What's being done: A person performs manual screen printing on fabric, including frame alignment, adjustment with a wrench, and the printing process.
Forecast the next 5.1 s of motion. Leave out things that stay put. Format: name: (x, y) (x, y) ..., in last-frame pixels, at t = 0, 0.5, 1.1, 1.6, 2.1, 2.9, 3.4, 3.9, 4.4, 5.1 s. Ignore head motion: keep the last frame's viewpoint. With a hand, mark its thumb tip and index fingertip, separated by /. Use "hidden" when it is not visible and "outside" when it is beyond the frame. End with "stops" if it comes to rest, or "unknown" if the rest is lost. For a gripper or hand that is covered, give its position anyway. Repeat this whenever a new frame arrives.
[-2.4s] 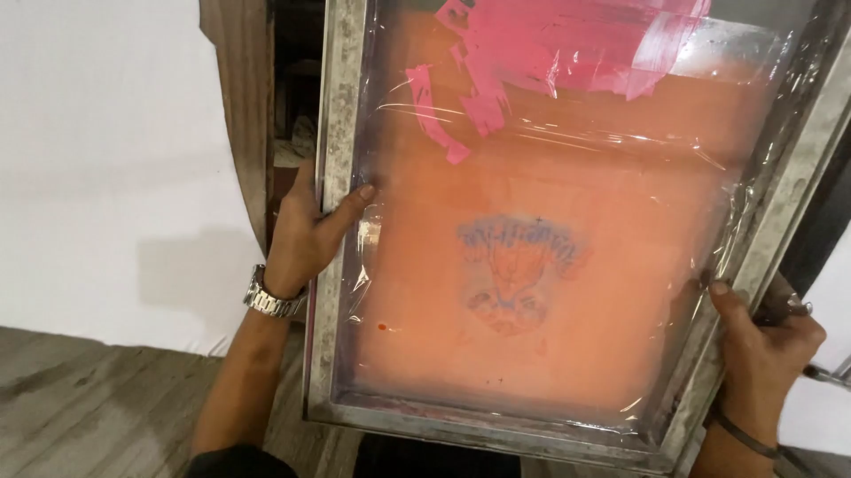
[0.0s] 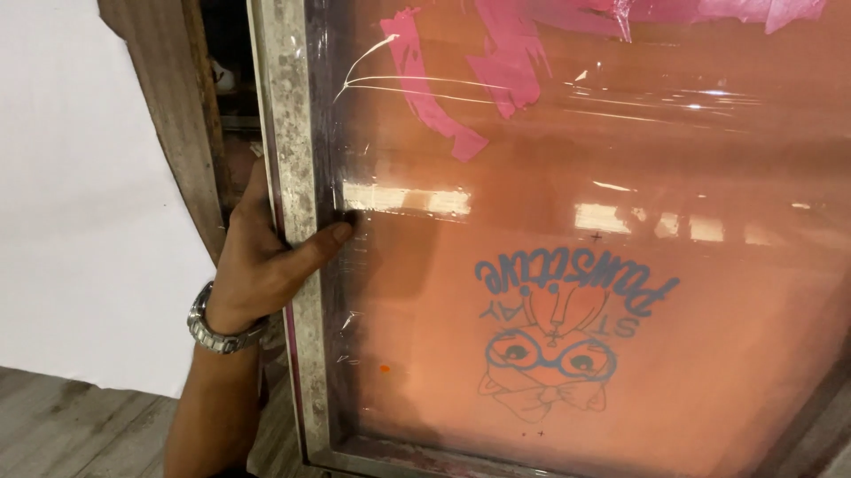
metal screen printing frame with orange and pink mesh: (598, 146) (590, 161) (605, 162) (600, 160) (591, 167) (588, 167) (593, 160) (594, 155) (597, 153) (613, 148)
left hand: (345, 225)/(319, 170) (350, 229)/(311, 155) (325, 217)/(296, 149) (334, 225)/(302, 152) (329, 219)/(297, 150) (325, 217)/(294, 157) (327, 221)/(295, 154) (330, 223)/(301, 159) (326, 215)/(301, 159) (329, 213)/(304, 157)

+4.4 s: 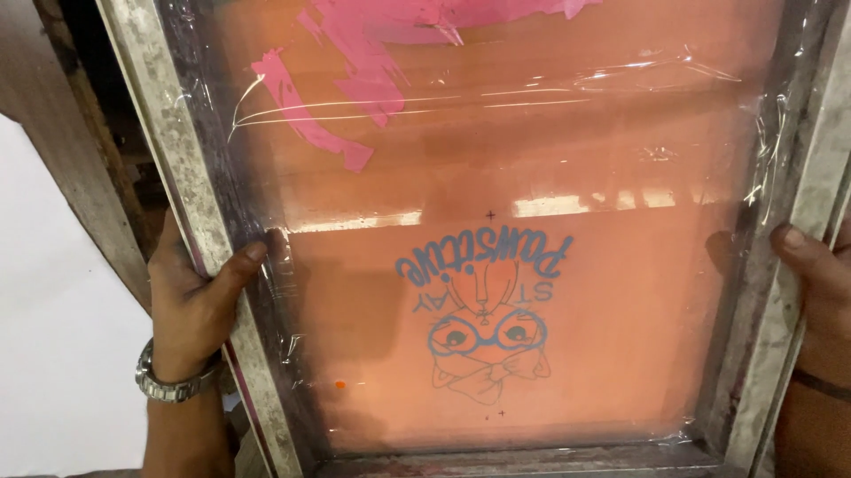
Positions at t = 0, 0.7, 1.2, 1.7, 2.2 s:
metal screen printing frame with orange and pink mesh: (488, 139) (499, 133) (495, 144) (490, 142) (483, 110)
right hand: (783, 232)/(783, 177) (775, 228)/(763, 208) (770, 223)/(759, 201) (787, 218)/(766, 206) (759, 211)/(750, 206)

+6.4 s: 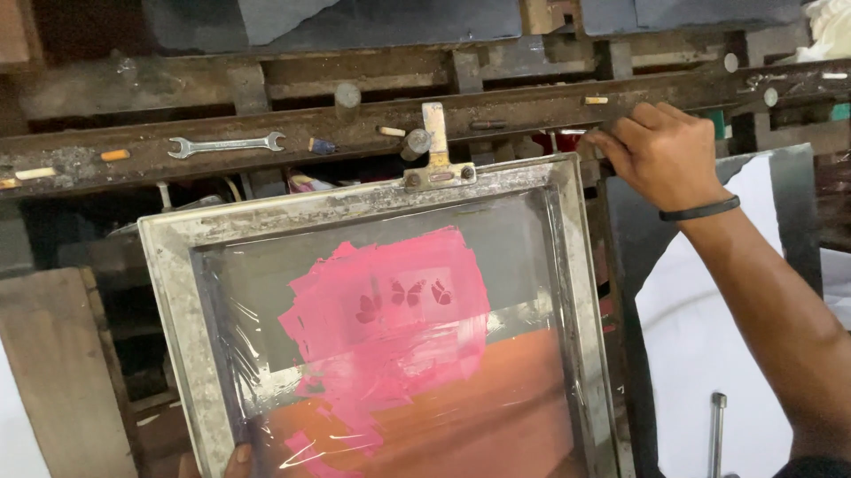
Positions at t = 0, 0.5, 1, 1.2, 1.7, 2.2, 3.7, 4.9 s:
metal screen printing frame with orange and pink mesh: hidden hidden hidden (398, 377) (407, 385) (420, 414) (427, 365) (427, 365)
silver open-end wrench: (585, 134) (570, 138) (602, 152) (605, 142) (592, 115) (576, 111) (679, 226) (615, 206)
silver double open-end wrench: (227, 145) (227, 145) (227, 145) (227, 145) (227, 145) (227, 145) hidden (488, 141)
right hand: (588, 135)/(624, 146) (571, 127)/(602, 135) (597, 153)/(611, 155) (580, 147)/(600, 148) (561, 141)/(601, 144) (546, 142)/(579, 140) (647, 228)/(646, 221) (596, 211)/(602, 240)

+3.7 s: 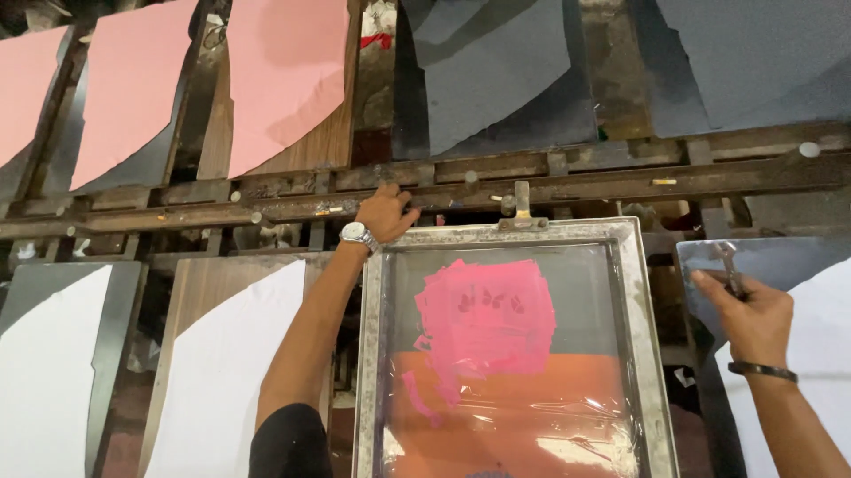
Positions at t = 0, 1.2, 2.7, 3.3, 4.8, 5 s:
silver open-end wrench: (734, 276) (684, 261) (645, 201) (642, 203) (676, 219) (666, 220)
silver double open-end wrench: hidden (562, 204) (596, 198) (599, 197) (606, 200) (608, 200)
left hand: (418, 211)/(406, 205) (573, 211)/(568, 208) (602, 204)/(601, 190) stops
right hand: (698, 274)/(705, 272) (663, 264)/(674, 291) (624, 216)/(630, 222) (619, 209)/(620, 215) (674, 223)/(677, 222) (663, 219)/(664, 222)

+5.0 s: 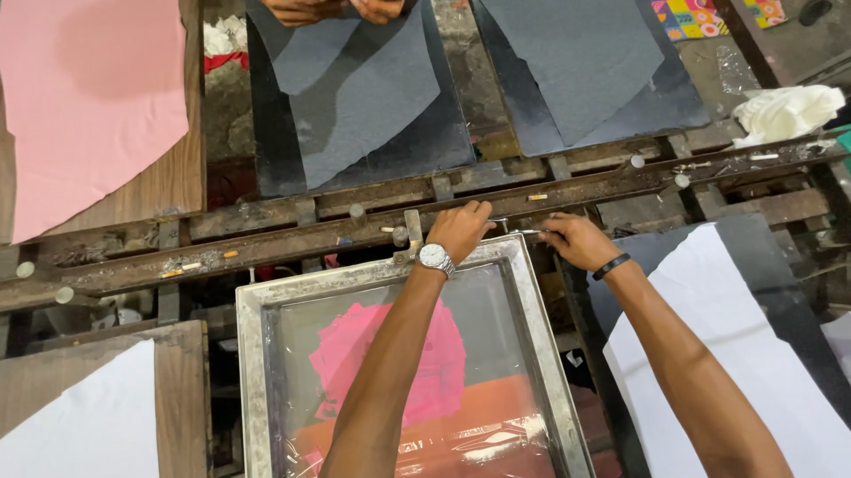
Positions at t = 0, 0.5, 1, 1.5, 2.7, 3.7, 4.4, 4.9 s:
right hand: (540, 233)/(541, 236) (547, 230)/(546, 234) (547, 227)/(541, 232) (545, 228)/(541, 235) (537, 237)/(530, 235) (522, 226)/(521, 233) (561, 209)/(557, 210) (552, 214)/(555, 212)

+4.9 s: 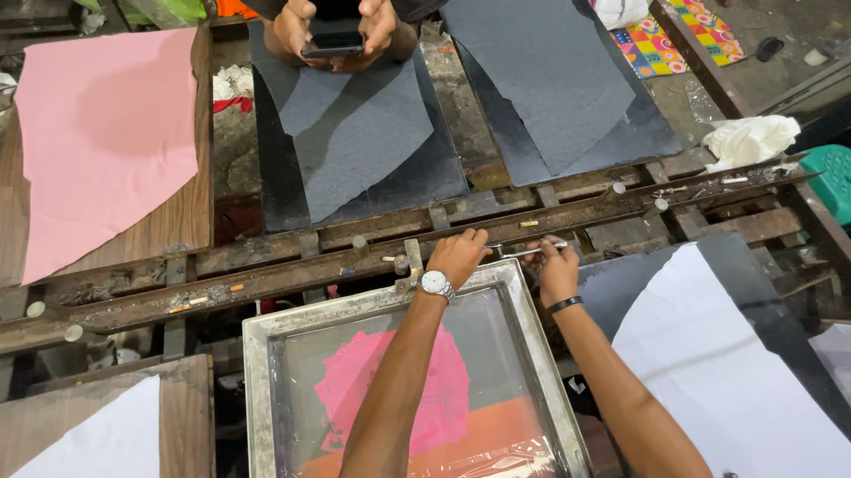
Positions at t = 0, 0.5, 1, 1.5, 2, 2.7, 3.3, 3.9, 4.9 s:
silver open-end wrench: (539, 250) (543, 244) (538, 247) (535, 252) (514, 242) (538, 248) (534, 244) (535, 248) (526, 252)
right hand: (544, 240)/(546, 238) (556, 228)/(554, 231) (552, 232)/(549, 235) (548, 238)/(546, 241) (504, 242)/(509, 239) (553, 234)/(550, 237) (540, 229)/(540, 232) (579, 225)/(548, 246) (562, 221)/(539, 250)

